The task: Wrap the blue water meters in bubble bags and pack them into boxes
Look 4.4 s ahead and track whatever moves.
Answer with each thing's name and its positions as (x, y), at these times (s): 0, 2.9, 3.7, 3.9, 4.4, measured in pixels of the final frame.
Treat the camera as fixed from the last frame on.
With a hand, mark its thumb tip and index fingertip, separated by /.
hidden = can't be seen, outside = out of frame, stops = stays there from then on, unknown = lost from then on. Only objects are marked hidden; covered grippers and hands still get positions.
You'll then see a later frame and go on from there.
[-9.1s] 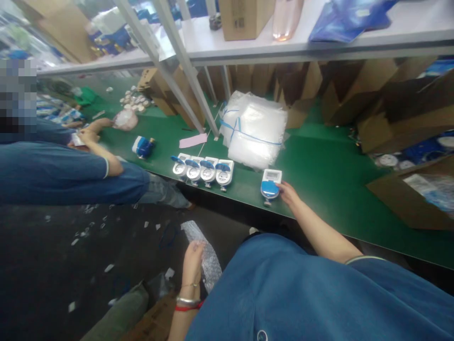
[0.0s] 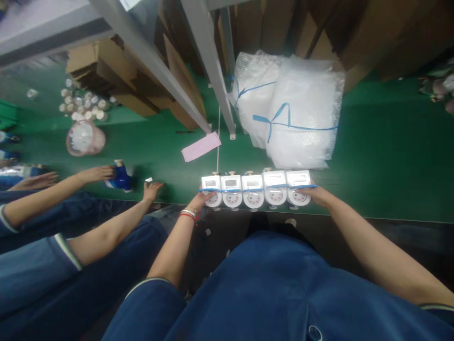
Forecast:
blue and white water meter: (299, 188) (387, 194) stops
blue and white water meter: (275, 188) (355, 193) stops
blue and white water meter: (253, 190) (328, 196) stops
blue and white water meter: (232, 190) (299, 194) stops
blue and white water meter: (211, 190) (275, 195) stops

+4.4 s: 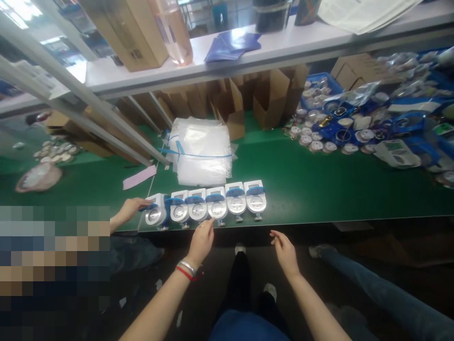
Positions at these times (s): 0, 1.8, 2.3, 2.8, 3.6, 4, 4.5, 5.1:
blue and white water meter: (255, 197) (255, 197) (255, 197) (255, 197) (255, 197) (257, 193) (275, 178) (273, 178)
blue and white water meter: (236, 200) (236, 200) (236, 200) (236, 200) (236, 200) (236, 195) (241, 181) (247, 180)
left hand: (213, 228)/(218, 218) outside unknown
right hand: (278, 239)/(272, 232) outside outside outside (268, 186)/(266, 186) (261, 188)/(264, 186) (275, 171)/(278, 162) (275, 176)/(282, 166)

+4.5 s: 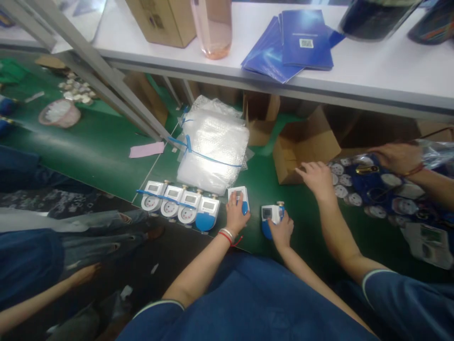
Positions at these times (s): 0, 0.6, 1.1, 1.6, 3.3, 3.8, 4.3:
blue and white water meter: (272, 219) (271, 219) (267, 218) (268, 219) hidden hidden (255, 216)
blue and white water meter: (207, 213) (209, 211) (220, 203) stops
left hand: (247, 214)/(243, 195) (218, 222)/(209, 208) (219, 205)/(214, 194) (194, 220)/(186, 208) (165, 186)/(163, 181) (140, 192)/(136, 188) (157, 190)/(145, 184)
right hand: (275, 214)/(284, 204) (272, 221)/(286, 211) (268, 221)/(280, 213) (268, 222)/(281, 213) unknown

